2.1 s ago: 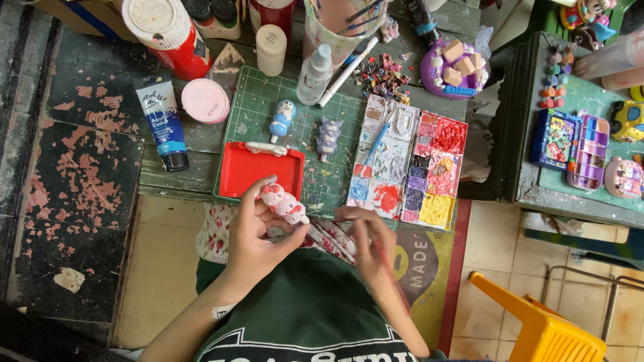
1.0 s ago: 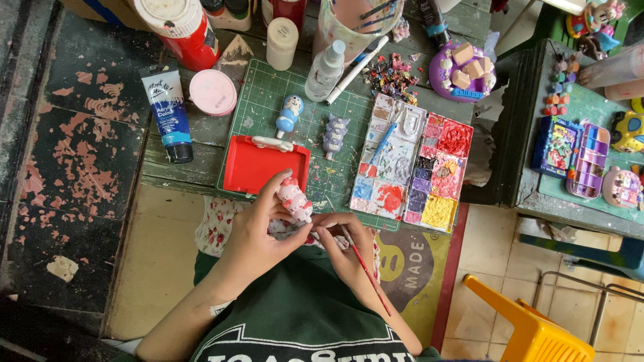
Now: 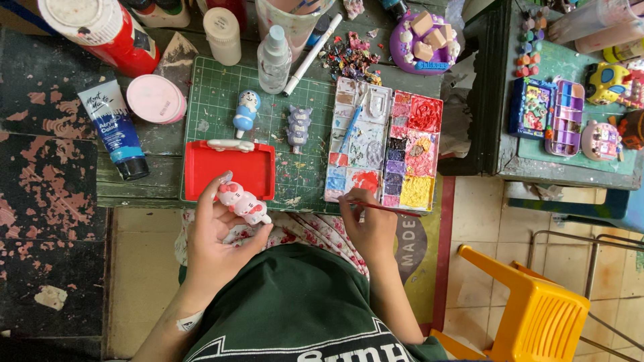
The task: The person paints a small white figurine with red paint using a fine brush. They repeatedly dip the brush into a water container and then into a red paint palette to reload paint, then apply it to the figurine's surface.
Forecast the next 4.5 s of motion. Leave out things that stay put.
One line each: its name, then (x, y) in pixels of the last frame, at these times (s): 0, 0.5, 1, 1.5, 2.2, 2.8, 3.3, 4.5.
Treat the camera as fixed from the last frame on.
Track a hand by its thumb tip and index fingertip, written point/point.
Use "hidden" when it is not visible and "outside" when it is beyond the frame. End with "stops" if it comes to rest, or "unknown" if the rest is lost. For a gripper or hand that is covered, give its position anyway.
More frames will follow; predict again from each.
small white figurine with red bows: (243, 202) (261, 216) (277, 227) (276, 229) (277, 231) (275, 229) stops
fine red-handled paintbrush: (380, 207) (405, 224) (381, 238) (380, 240) (382, 236) (381, 247) (383, 251) (379, 252)
left hand: (268, 227)/(230, 174) (283, 243)/(250, 183) (296, 260)/(264, 187) (295, 261)/(264, 188) (297, 262)/(265, 192) (296, 261)/(262, 190) (296, 260)/(262, 188) (294, 242)/(252, 206)
right hand: (342, 200)/(351, 197) (355, 205)/(362, 204) (344, 241)/(340, 238) (338, 242)/(335, 239) (342, 231)/(339, 232) (337, 240)/(336, 240) (336, 242)/(335, 242) (328, 240)/(344, 230)

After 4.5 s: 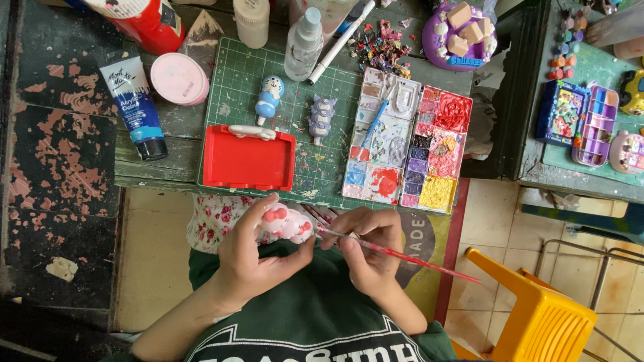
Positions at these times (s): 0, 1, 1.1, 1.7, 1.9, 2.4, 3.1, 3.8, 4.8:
fine red-handled paintbrush: (397, 254) (403, 257) (403, 258) (404, 258) (404, 258) (404, 253) (402, 275) (400, 285) (401, 284)
left hand: (309, 238)/(270, 198) (314, 247)/(279, 198) (314, 246)/(278, 197) (312, 245)/(277, 202) (312, 245)/(277, 203) (310, 245)/(275, 210) (311, 249)/(281, 213) (311, 244)/(284, 211) (313, 243)/(285, 209)
right hand: (345, 238)/(362, 229) (339, 246)/(356, 242) (339, 245)/(356, 242) (341, 242)/(356, 240) (343, 245)/(358, 242) (346, 235)/(360, 234) (337, 253)/(353, 251) (330, 250)/(348, 249) (330, 249)/(349, 248)

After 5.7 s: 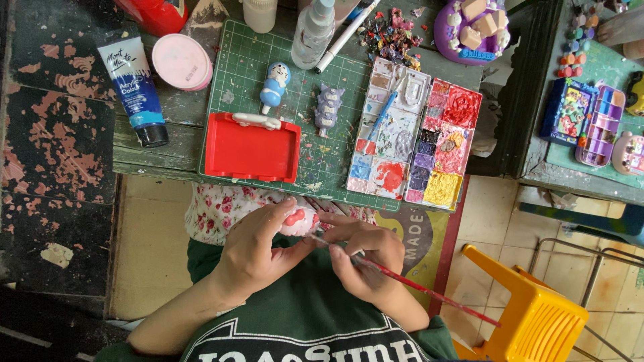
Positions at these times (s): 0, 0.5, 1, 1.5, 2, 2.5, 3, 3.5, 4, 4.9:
small white figurine with red bows: (299, 220) (289, 209) (277, 213) (271, 184) (288, 189) (291, 193) (298, 208) (299, 213) stops
fine red-handled paintbrush: (404, 281) (429, 245) (401, 245) (387, 221) (370, 225) (398, 220) (382, 239) (382, 245) (383, 244) (397, 237)
left hand: (314, 236)/(288, 200) (308, 224)/(273, 183) (312, 216)/(262, 193) (301, 206)/(269, 166) (287, 207)/(286, 178) (285, 204)/(292, 179) (295, 221)/(300, 191) (294, 223)/(301, 195) stops
right hand: (333, 240)/(350, 242) (382, 219)/(391, 225) (354, 227)/(362, 229) (352, 197)/(351, 195) (323, 181)/(333, 173) (360, 179)/(341, 172) (333, 220)/(343, 218) (333, 224)/(347, 223) (332, 223)/(346, 222) (350, 212)/(362, 214)

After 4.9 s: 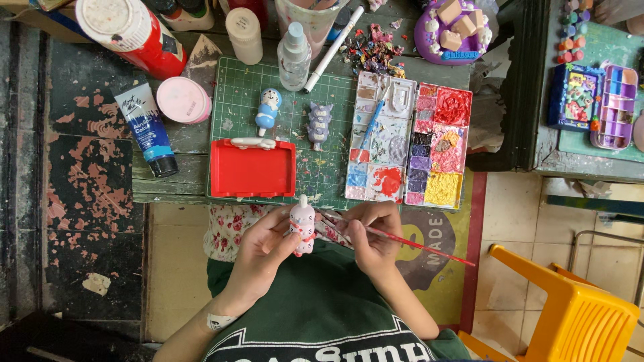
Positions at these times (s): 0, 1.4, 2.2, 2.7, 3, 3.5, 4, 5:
small white figurine with red bows: (302, 226) (301, 231) (294, 223) (297, 190) (302, 188) (303, 187) (296, 187) (271, 187)
fine red-handled paintbrush: (402, 240) (390, 246) (378, 239) (369, 244) (369, 240) (367, 241) (362, 244) (441, 213)
left hand: (296, 234)/(304, 208) (287, 230)/(308, 213) (299, 235)/(297, 207) (278, 200)/(286, 179) (281, 203)/(290, 180) (295, 210)/(294, 180) (296, 204)/(291, 174) (272, 198)/(264, 174)
right hand: (354, 219)/(366, 220) (338, 235)/(350, 231) (327, 214)/(336, 205) (316, 213)/(330, 200) (319, 208)/(333, 195) (318, 205)/(334, 194) (312, 211)/(329, 199) (405, 187)/(388, 183)

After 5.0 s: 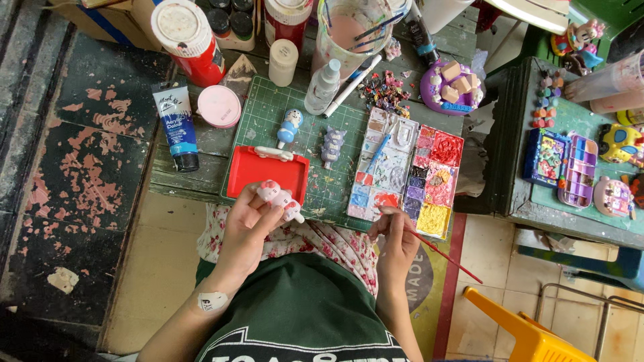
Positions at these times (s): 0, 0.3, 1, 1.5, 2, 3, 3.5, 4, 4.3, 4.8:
small white figurine with red bows: (279, 200) (279, 206) (280, 211) (256, 204) (225, 201) (226, 205) (223, 206) (215, 202) (204, 204) (219, 204)
fine red-handled paintbrush: (429, 244) (418, 240) (411, 237) (439, 232) outside (500, 71) (449, 130) (344, 242) (330, 244) (369, 260)
left hand: (278, 210)/(273, 187) (284, 218)/(272, 192) (285, 224)/(272, 197) (260, 212)/(249, 187) (231, 210)/(212, 189) (236, 214)/(212, 190) (230, 214)/(207, 190) (221, 212)/(197, 190) (214, 213)/(186, 190) (229, 214)/(200, 188)
right hand: (398, 217)/(383, 211) (383, 214)/(374, 208) (373, 217)/(378, 214) (417, 198)/(412, 193) outside (476, 56)/(484, 57) (445, 125)/(449, 127) (339, 237)/(344, 235) (328, 243)/(339, 250) (358, 258)/(360, 253)

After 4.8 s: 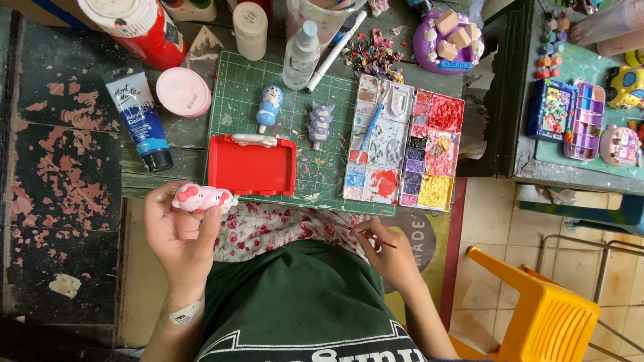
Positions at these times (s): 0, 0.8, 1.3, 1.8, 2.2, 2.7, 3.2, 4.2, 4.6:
small white figurine with red bows: (204, 198) (238, 205) (253, 204) (276, 204) (289, 220) (291, 229) (292, 234) (294, 241) (293, 242)
fine red-handled paintbrush: (370, 236) (408, 204) (406, 213) (433, 237) (389, 247) (388, 257) (391, 259) stops
left hand: (216, 208)/(181, 184) (240, 216)/(226, 192) (252, 214)/(240, 187) (273, 222)/(266, 189) (289, 238)/(275, 201) (298, 249)/(276, 209) (301, 254)/(273, 217) stops
right hand: (358, 236)/(360, 230) (403, 198)/(411, 201) (397, 197)/(389, 201) (409, 212)/(411, 223) (355, 235)/(369, 235) (337, 250)/(345, 247) stops

